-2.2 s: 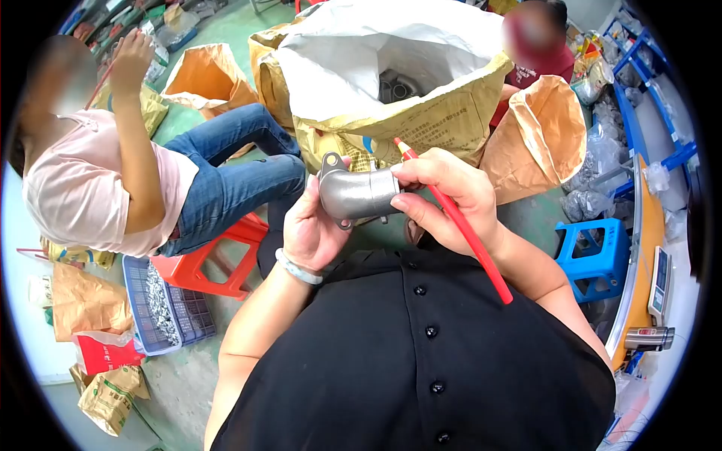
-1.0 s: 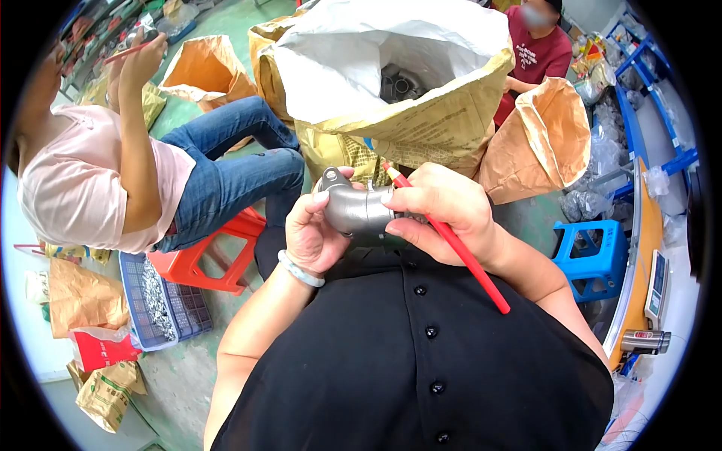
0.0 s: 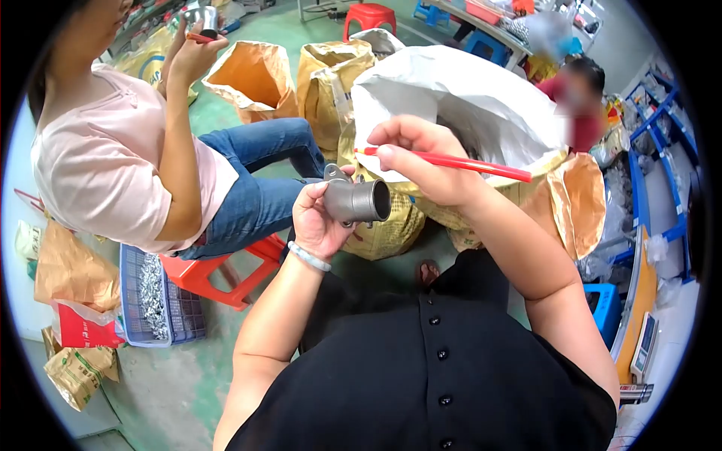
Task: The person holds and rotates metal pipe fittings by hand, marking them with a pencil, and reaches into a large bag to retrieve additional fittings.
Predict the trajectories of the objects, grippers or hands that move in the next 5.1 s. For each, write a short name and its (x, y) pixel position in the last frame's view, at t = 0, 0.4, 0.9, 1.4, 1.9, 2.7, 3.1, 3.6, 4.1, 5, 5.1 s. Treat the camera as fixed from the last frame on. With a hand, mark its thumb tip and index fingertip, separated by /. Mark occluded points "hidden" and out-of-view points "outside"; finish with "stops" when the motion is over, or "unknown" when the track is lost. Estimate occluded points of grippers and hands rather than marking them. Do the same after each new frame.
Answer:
gray metal elbow pipe fitting: (353, 201) (327, 167) (318, 150) (318, 142) (319, 140) (321, 141) (322, 142) (324, 142) (324, 142) (344, 161) (357, 171)
red marking pencil: (447, 161) (361, 117) (344, 102) (344, 93) (350, 92) (356, 98) (357, 98) (381, 86) (387, 89) (414, 120) (435, 139)
left hand: (322, 183)/(350, 168) (299, 148)/(321, 141) (287, 132)/(311, 125) (288, 123)/(315, 116) (292, 120)/(315, 116) (295, 121)/(318, 117) (296, 120)/(318, 118) (296, 123)/(323, 121) (297, 122)/(324, 121) (315, 126)/(340, 124) (330, 131)/(354, 125)
right hand: (380, 154)/(371, 146) (312, 132)/(322, 132) (301, 118)/(312, 118) (299, 108)/(311, 108) (306, 105)/(312, 107) (317, 103)/(327, 109) (318, 110)/(326, 108) (340, 83)/(344, 86) (345, 83)/(348, 85) (358, 121)/(358, 114) (377, 137)/(380, 129)

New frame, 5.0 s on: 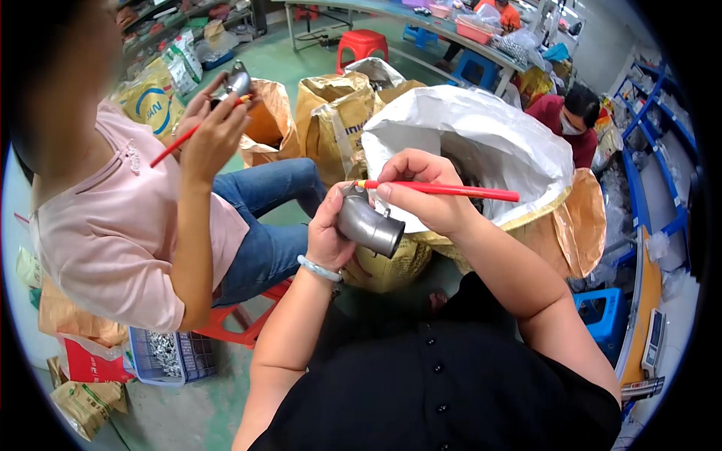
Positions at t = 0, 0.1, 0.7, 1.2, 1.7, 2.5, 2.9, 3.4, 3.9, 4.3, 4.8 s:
gray metal elbow pipe fitting: (364, 223) (380, 236) (469, 269) (490, 278) (510, 286) (489, 289) (488, 284) (484, 274) (494, 273) (485, 276) (486, 277)
red marking pencil: (438, 189) (458, 210) (546, 267) (573, 276) (579, 283) (586, 297) (566, 289) (544, 290) (551, 286) (542, 291) (541, 292)
left hand: (333, 190)/(357, 184) (352, 199)/(373, 188) (456, 230)/(464, 210) unknown
right hand: (382, 193)/(382, 183) (403, 211)/(405, 201) (505, 257)/(508, 252) (540, 267)/(545, 265) (545, 270)/(550, 270) (564, 274)/(573, 273) (545, 293)/(540, 256) (515, 295)/(523, 250) (526, 282)/(528, 243) (513, 287)/(519, 248) (514, 289)/(518, 252)

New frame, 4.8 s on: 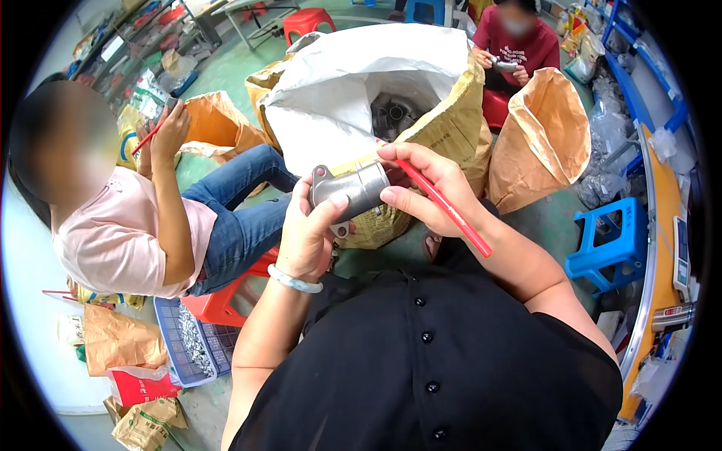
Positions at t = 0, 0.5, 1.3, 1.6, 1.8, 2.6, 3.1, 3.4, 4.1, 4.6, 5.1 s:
gray metal elbow pipe fitting: (349, 192) (352, 190) (353, 195) (358, 192) (361, 186) (336, 203) (311, 211) (306, 209) (298, 199) (293, 191) (307, 184)
red marking pencil: (435, 194) (442, 184) (434, 178) (437, 166) (441, 157) (402, 168) (364, 179) (357, 177) (350, 167) (341, 170) (352, 163)
left hand: (338, 195)/(328, 168) (333, 200)/(335, 174) (340, 196)/(347, 182) (338, 200)/(346, 183) (339, 206)/(347, 182) (320, 217)/(336, 201) (294, 227)/(315, 210) (289, 224)/(312, 208) (281, 212)/(304, 200) (289, 213)/(289, 197) (300, 206)/(302, 191)
right hand: (387, 196)/(378, 156) (391, 183)/(380, 150) (383, 180)/(373, 151) (387, 166)/(374, 144) (391, 153)/(375, 140) (356, 168)/(344, 156) (320, 181)/(313, 172) (316, 179)/(310, 170) (309, 168)/(302, 161) (302, 180)/(295, 150) (311, 162)/(310, 140)

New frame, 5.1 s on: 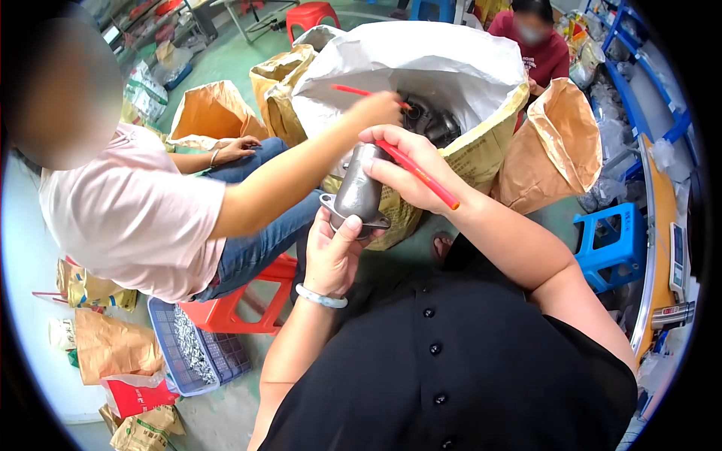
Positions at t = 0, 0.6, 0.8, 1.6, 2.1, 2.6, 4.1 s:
gray metal elbow pipe fitting: (361, 189) (397, 176) (399, 175) (395, 181) (389, 177) (406, 184) (492, 191)
red marking pencil: (414, 169) (489, 165) (490, 160) (479, 155) (487, 155) (502, 168) (577, 187)
left hand: (356, 216)/(349, 196) (389, 199)/(389, 180) (388, 194)/(392, 181) (381, 200)/(388, 188) (359, 192)/(385, 183) (387, 212)/(389, 185) (493, 226)/(467, 184)
right hand: (368, 165)/(363, 138) (434, 160)/(435, 156) (435, 153)/(439, 153) (424, 153)/(426, 151) (432, 144)/(432, 146) (445, 160)/(447, 162) (549, 173)/(548, 176)

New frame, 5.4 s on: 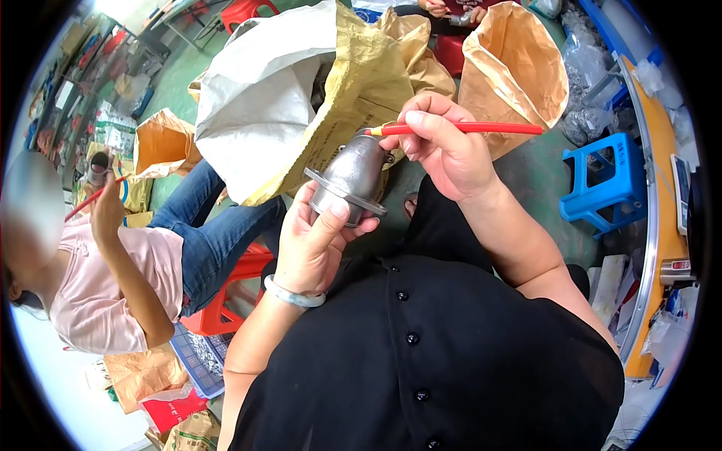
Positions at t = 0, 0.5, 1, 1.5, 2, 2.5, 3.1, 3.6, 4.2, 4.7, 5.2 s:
gray metal elbow pipe fitting: (353, 175) (305, 157) (271, 174) (251, 180) (253, 181) (251, 191) (251, 196) (262, 200) (254, 211) (256, 211) (264, 213)
red marking pencil: (456, 127) (411, 206) (344, 222) (359, 206) (338, 161) (330, 170) (315, 185) (307, 187) (313, 198) (337, 198) (307, 244)
left hand: (343, 203)/(338, 174) (329, 205)/(296, 162) (298, 218)/(261, 169) (250, 226)/(248, 184) (226, 227)/(258, 193) (228, 221)/(267, 196) (232, 214)/(271, 206) (242, 220)/(281, 204) (234, 219)/(276, 214) (228, 220)/(279, 214) (236, 216)/(276, 213)
right hand: (419, 111)/(405, 116) (359, 221)/(338, 187) (309, 229)/(301, 209) (314, 195)/(302, 184) (287, 164)/(271, 124) (286, 175)/(259, 135) (272, 200)/(262, 143) (271, 204)/(268, 146) (277, 207)/(270, 155) (294, 184)/(281, 146) (289, 235)/(261, 231)

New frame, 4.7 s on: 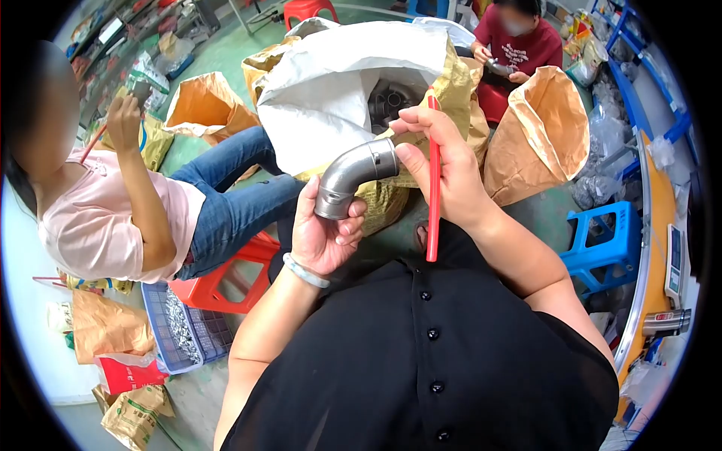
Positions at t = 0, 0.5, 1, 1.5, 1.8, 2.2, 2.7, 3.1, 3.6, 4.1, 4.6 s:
gray metal elbow pipe fitting: (349, 170) (345, 178) (349, 175) (352, 177) (353, 175) (353, 177) (355, 165) (357, 171) (352, 180) (356, 179) (365, 170)
red marking pencil: (434, 175) (405, 204) (449, 175) (443, 180) (449, 179) (449, 176) (461, 161) (443, 172) (440, 190) (431, 192) (448, 167)
left hand: (307, 174)/(360, 183) (316, 173)/(358, 181) (316, 170)/(362, 184) (321, 172)/(361, 179) (321, 172)/(360, 182) (321, 174)/(362, 180) (310, 171)/(360, 173) (309, 174)/(362, 179) (307, 173)/(362, 173) (322, 176)/(373, 202) (314, 181)/(363, 194)
right hand: (400, 155)/(403, 120) (383, 195)/(369, 181) (390, 177)/(387, 161) (382, 176)/(380, 167) (385, 181)/(388, 174) (386, 173)/(388, 171) (409, 163)/(403, 126) (399, 182)/(386, 130) (397, 196)/(385, 143) (391, 188)/(389, 130) (405, 177)/(396, 121)

